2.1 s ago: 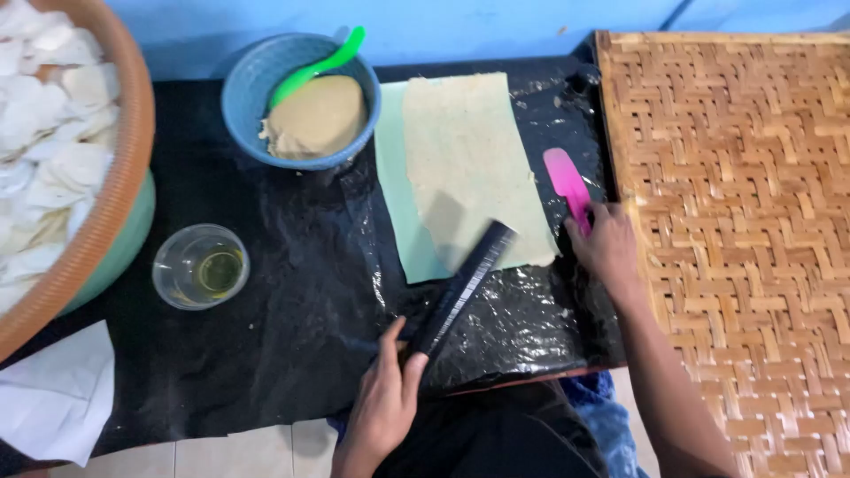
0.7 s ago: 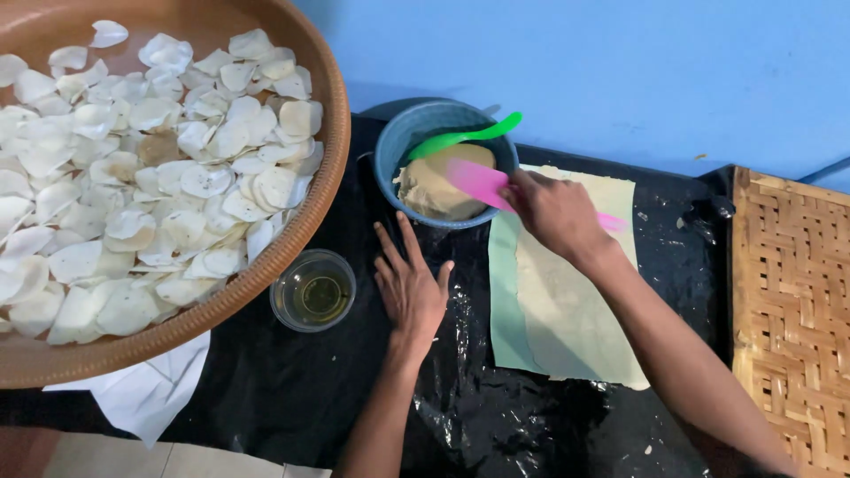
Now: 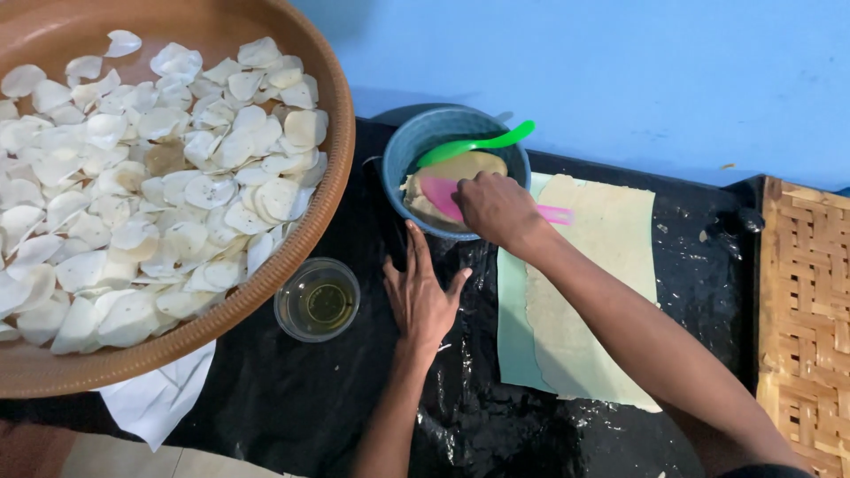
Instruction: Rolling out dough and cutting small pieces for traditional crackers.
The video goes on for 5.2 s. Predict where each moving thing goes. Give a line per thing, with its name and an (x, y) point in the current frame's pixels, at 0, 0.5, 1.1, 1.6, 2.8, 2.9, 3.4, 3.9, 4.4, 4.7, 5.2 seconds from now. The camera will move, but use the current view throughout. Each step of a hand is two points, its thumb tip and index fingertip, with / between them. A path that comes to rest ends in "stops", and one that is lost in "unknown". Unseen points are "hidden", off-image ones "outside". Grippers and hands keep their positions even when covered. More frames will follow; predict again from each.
black rolling pin: hidden hidden hidden hidden hidden hidden hidden (428, 298) (428, 298) (428, 298) (428, 326)
pink spatula: (485, 204) (480, 203) (479, 205) (475, 209) (467, 195) (466, 194) (569, 255) (593, 390) (688, 334) (692, 320) (671, 334)
small lump of dough: hidden hidden hidden (406, 194) (401, 181) (402, 178) (508, 230) (504, 369) (513, 352) (513, 352) (525, 362)
left hand: (469, 272)/(409, 222) (472, 279)/(410, 221) (469, 285)/(416, 222) (469, 286)/(415, 221) (468, 286)/(414, 222) (468, 286)/(414, 221) (462, 292)/(408, 230) (458, 294)/(407, 234) (448, 291)/(388, 250) (444, 296)/(382, 259) (436, 360)/(388, 313)
right hand: (457, 196)/(471, 201) (445, 200)/(456, 206) (449, 196)/(459, 202) (449, 195)/(462, 208) (413, 175)/(450, 184) (416, 174)/(454, 184) (540, 242)/(568, 263) (577, 402)/(558, 371) (681, 351)/(687, 331) (647, 327)/(681, 291) (519, 373)/(520, 353)

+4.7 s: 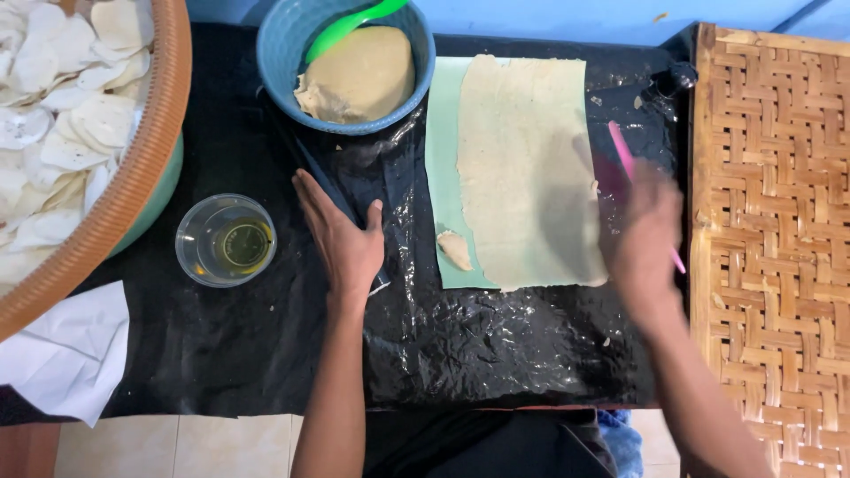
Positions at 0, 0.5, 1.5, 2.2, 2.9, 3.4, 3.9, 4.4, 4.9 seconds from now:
black rolling pin: (340, 206) (350, 239) (447, 270) (446, 263) (444, 236) (459, 245) (461, 272) (467, 305) (479, 270)
pink spatula: (640, 186) (616, 210) stops
small lump of dough: (454, 250) (471, 259) hidden hidden (470, 257) stops
left hand: (379, 203)/(296, 172) (381, 272)/(318, 232) (436, 294)/(447, 255) (460, 271)/(426, 231) (435, 263)/(418, 229) (453, 273)/(433, 234) (454, 299)/(431, 249) (432, 357)/(448, 313) (445, 299)/(443, 259)
right hand: (596, 201)/(631, 156) (470, 270)/(470, 250) (489, 265)/(493, 226) (484, 246)/(486, 203) (483, 164)/(495, 135) (492, 199)/(498, 178) (512, 262)/(517, 216) (543, 319)/(526, 278) (537, 258)/(548, 236)

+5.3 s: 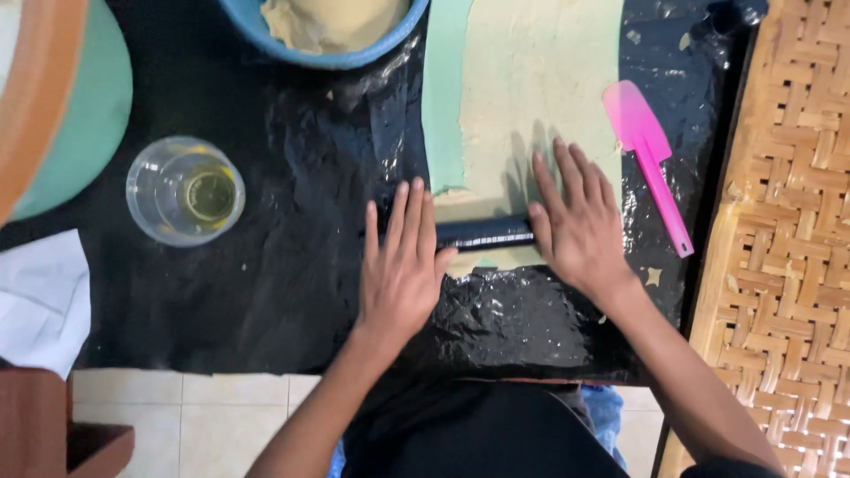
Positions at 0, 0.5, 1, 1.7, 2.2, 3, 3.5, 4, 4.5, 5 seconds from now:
black rolling pin: (489, 234) (497, 273) (504, 305) (518, 276) (514, 310) (511, 346) (491, 362) (488, 359) (493, 360) (492, 351)
tiny dough scrap: hidden hidden (469, 295) (469, 295) (469, 295) (469, 295) (471, 305) (471, 300) (461, 304) (452, 332)
left hand: (456, 251)/(424, 195) (448, 328)/(444, 278) (447, 329)/(443, 296) (470, 308)/(459, 255) (453, 344)/(443, 302) (438, 351)/(442, 323) (418, 366)/(423, 329) (421, 364)/(426, 327) (425, 362)/(428, 326) (426, 358)/(426, 321)
right hand: (534, 199)/(540, 149) (540, 280)/(553, 229) (551, 317)/(563, 289) (553, 278)/(569, 229) (558, 338)/(565, 304) (508, 332)/(506, 312) (486, 310)/(479, 297) (480, 288)/(476, 292) (468, 295)/(470, 289) (483, 319)/(473, 297)

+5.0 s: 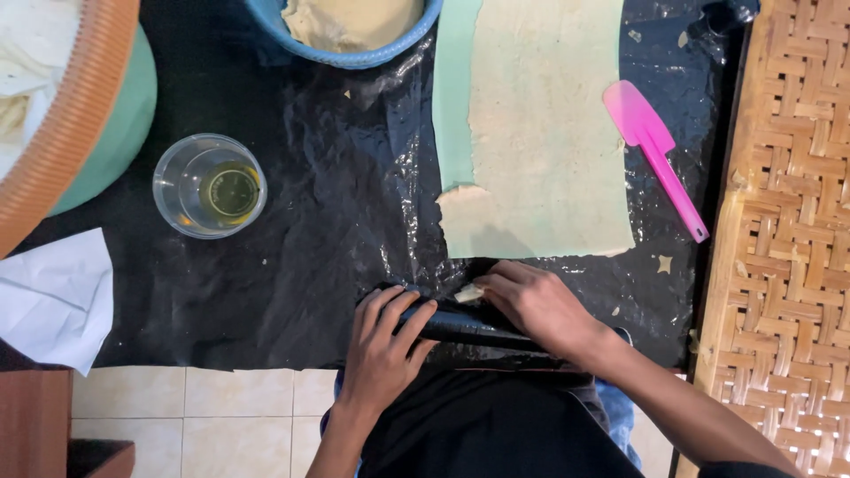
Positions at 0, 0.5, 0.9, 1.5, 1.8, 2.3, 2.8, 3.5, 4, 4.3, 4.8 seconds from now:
black rolling pin: (498, 332) (496, 328) (502, 332) (513, 322) (499, 337) (476, 296) (480, 304) (465, 253) (468, 252) (463, 234) (463, 215)
pink spatula: (655, 154) (655, 154) (655, 154) (655, 154) (645, 142) (653, 155) (695, 134) (705, 129) stops
green mat with rolled dough sheet: (531, 122) (531, 122) (531, 122) (545, 163) (534, 167) stops
tiny dough scrap: (469, 293) (448, 204) (505, 255) (505, 255) (505, 255) (505, 255) (505, 255) (505, 255) (505, 255) hidden hidden
left hand: (433, 342)/(433, 304) (436, 341)/(432, 304) (437, 343)/(428, 305) (467, 343)/(470, 302) (452, 355)/(456, 315) (436, 323)/(431, 283) (434, 333)/(431, 291) (425, 281)/(422, 241) (454, 270)/(415, 216) (443, 199)/(396, 142) (447, 243)/(432, 196)
right hand: (489, 301)/(478, 280) (480, 198)/(465, 169) (466, 129)/(477, 94) (464, 44)/(457, 30) (602, 126)/(619, 85) (656, 178)/(675, 162) (655, 166)/(662, 195) (598, 221)/(602, 204) (516, 252)/(517, 200) (513, 193)/(515, 143) (526, 156)/(540, 113)

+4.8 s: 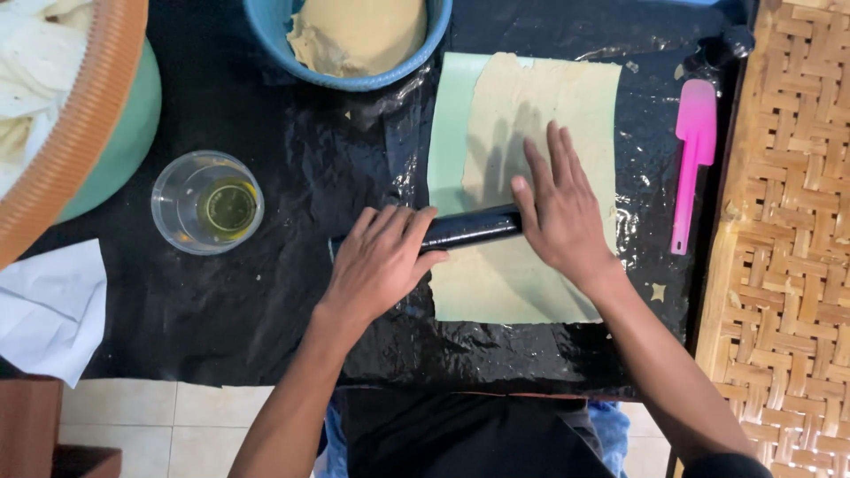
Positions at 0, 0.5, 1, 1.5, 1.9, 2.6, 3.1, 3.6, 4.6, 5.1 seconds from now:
black rolling pin: (458, 231) (466, 276) (462, 260) (458, 243) (455, 207) (478, 265) (475, 247) (464, 235) (472, 260) (470, 246)
green mat with rolled dough sheet: (522, 187) (522, 187) (522, 187) (522, 187) (522, 187) (539, 229) (530, 226) stops
left hand: (442, 258)/(428, 212) (453, 298)/(426, 247) (449, 265)/(419, 212) (448, 253)/(417, 204) (442, 162)/(396, 111) (449, 287)/(447, 248) (449, 278)/(448, 241) (448, 249)/(418, 201) (460, 275)/(422, 226) (463, 247)/(417, 193)
right hand: (521, 176)/(535, 136) (506, 272)/(518, 222) (498, 246)/(515, 189) (499, 206)/(504, 156) (485, 116)/(499, 60) (483, 144)/(478, 98) (517, 253)/(518, 216) (501, 222)/(501, 174) (510, 247)/(520, 192) (504, 224)/(518, 168)

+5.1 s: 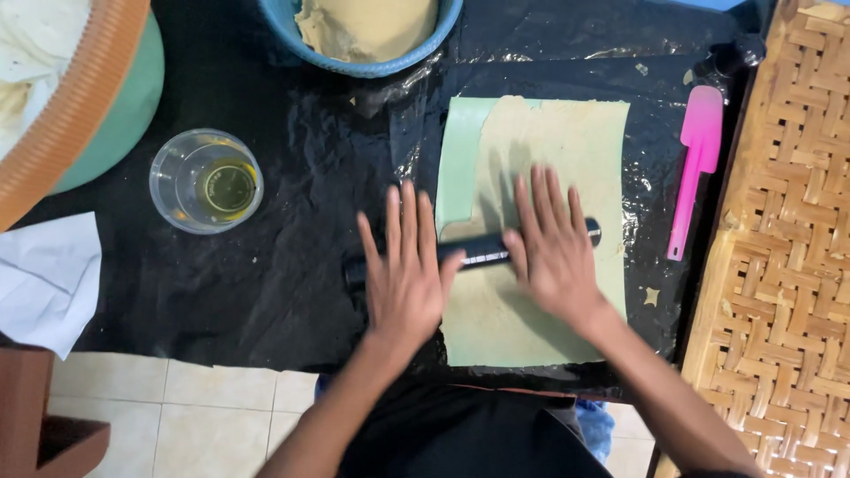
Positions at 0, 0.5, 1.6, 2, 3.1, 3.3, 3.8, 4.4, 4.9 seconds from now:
black rolling pin: (471, 252) (470, 248) (481, 238) (492, 267) (498, 256) (497, 245) (495, 236) (483, 155) (451, 147)
left hand: (464, 252)/(420, 195) (468, 258)/(430, 207) (472, 263)/(439, 208) (478, 313)/(455, 258) (472, 284)/(472, 250) (480, 263)/(455, 213) (481, 252)/(442, 201) (448, 165)/(421, 131) (418, 225)/(386, 196)
right hand: (507, 231)/(524, 176) (501, 221)/(520, 164) (508, 176)/(529, 122) (520, 243)/(541, 188) (517, 274)/(522, 232) (512, 253)/(519, 204) (504, 242)/(517, 189) (484, 89)/(504, 31) (683, 110)/(689, 97)

